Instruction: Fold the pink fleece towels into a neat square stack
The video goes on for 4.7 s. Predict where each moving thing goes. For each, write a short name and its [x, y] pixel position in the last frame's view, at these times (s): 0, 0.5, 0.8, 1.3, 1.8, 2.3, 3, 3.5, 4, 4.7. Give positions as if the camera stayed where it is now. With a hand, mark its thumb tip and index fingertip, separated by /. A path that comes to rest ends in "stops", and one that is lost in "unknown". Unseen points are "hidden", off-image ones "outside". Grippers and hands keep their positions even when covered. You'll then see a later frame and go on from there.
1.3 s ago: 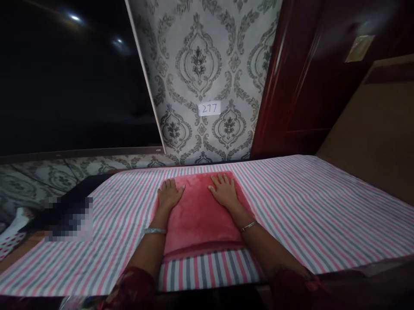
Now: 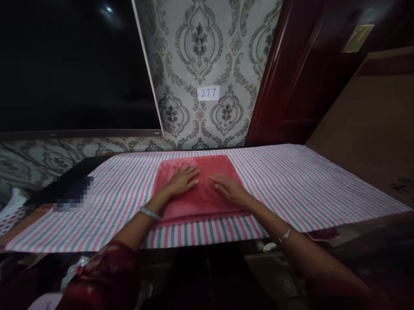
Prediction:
folded pink fleece towel: [197, 188] [197, 188] [197, 188] [197, 188] [199, 187] [197, 185] [195, 158] [203, 146] [205, 168] [206, 180]
left hand: [197, 183]/[199, 172] [195, 206]/[201, 196] [176, 198]/[174, 184] [172, 198]/[173, 185] [161, 220]/[166, 203] [152, 211]/[162, 201] [148, 116]/[148, 111] [157, 102]/[155, 98] [157, 185]/[168, 174] [166, 210]/[173, 197]
right hand: [213, 185]/[205, 177] [213, 187]/[209, 176] [219, 192]/[218, 179] [223, 191]/[220, 180] [241, 212]/[235, 195] [246, 203]/[231, 190] [247, 122]/[245, 117] [250, 106]/[249, 105] [250, 187]/[241, 173] [245, 203]/[239, 190]

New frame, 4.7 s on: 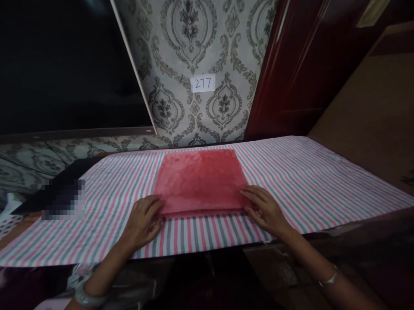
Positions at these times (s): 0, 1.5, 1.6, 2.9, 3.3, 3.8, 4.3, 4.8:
left hand: [160, 215]/[167, 201] [181, 159]/[178, 156] [180, 158]/[177, 155] [205, 164]/[207, 157] [224, 175]/[227, 165] [191, 196]/[197, 182] [192, 211]/[200, 197] [172, 197]/[172, 182]
right hand: [244, 205]/[238, 190] [213, 158]/[216, 153] [214, 157]/[216, 153] [213, 220]/[203, 200] [219, 210]/[215, 192] [211, 177]/[207, 165] [187, 173]/[186, 162] [199, 175]/[197, 165]

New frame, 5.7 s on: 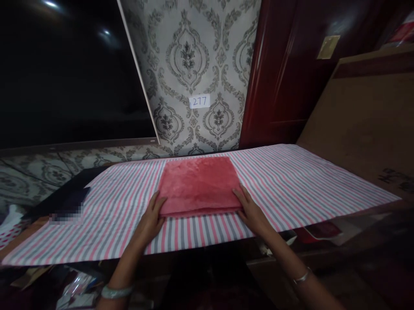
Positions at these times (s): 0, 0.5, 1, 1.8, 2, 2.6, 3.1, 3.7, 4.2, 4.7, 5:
folded pink fleece towel: [199, 185] [199, 178] [201, 201] [200, 206] [198, 203] [199, 201] [198, 194] [199, 186] [198, 189] [199, 184] [199, 185]
left hand: [160, 216]/[165, 198] [152, 195]/[157, 182] [152, 150]/[152, 150] [169, 172]/[167, 173] [165, 170]/[166, 172] [169, 170]/[166, 168] [170, 163]/[169, 164] [171, 169]/[167, 162] [172, 170]/[170, 166] [172, 168]/[165, 159] [170, 167]/[164, 164]
right hand: [240, 209]/[233, 190] [245, 184]/[238, 172] [235, 142]/[234, 144] [228, 166]/[230, 162] [231, 161]/[227, 160] [227, 168]/[230, 157] [233, 160]/[235, 159] [229, 165]/[236, 155] [228, 166]/[230, 155] [230, 165]/[236, 153] [232, 161]/[235, 158]

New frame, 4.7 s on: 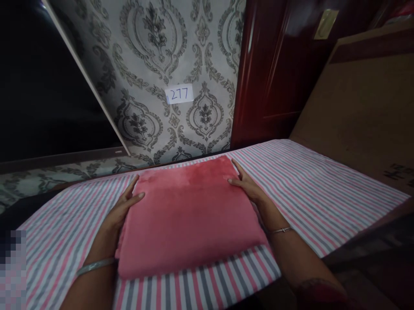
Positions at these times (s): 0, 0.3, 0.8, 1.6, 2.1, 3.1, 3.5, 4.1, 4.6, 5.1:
folded pink fleece towel: [189, 214] [188, 212] [188, 211] [188, 212] [188, 238] [187, 237] [187, 237] [187, 237] [191, 234] [187, 234]
left hand: [147, 192]/[139, 176] [146, 190]/[139, 181] [148, 193]/[141, 178] [147, 196]/[141, 177] [137, 225]/[130, 201] [169, 203]/[157, 192] [169, 212]/[158, 195] [171, 248]/[164, 221] [137, 241]/[125, 225] [134, 231]/[117, 224]
right hand: [227, 179]/[232, 159] [229, 172]/[230, 165] [227, 181]/[229, 160] [226, 183]/[227, 163] [228, 197]/[227, 175] [194, 198]/[197, 182] [196, 211]/[195, 191] [207, 245]/[202, 220] [251, 217]/[251, 197] [229, 202]/[231, 184]

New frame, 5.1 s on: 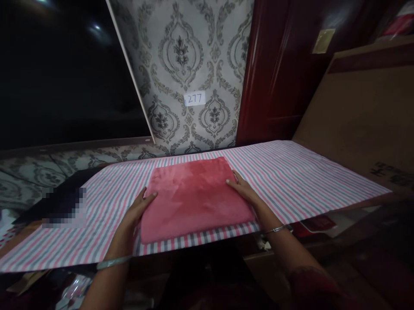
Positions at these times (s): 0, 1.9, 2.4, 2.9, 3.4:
folded pink fleece towel: [193, 196] [195, 198] [199, 200] [205, 201] [203, 205]
left hand: [158, 190]/[145, 188] [163, 188]/[148, 179] [166, 185]/[155, 181] [168, 193]/[156, 184] [170, 199]/[159, 183]

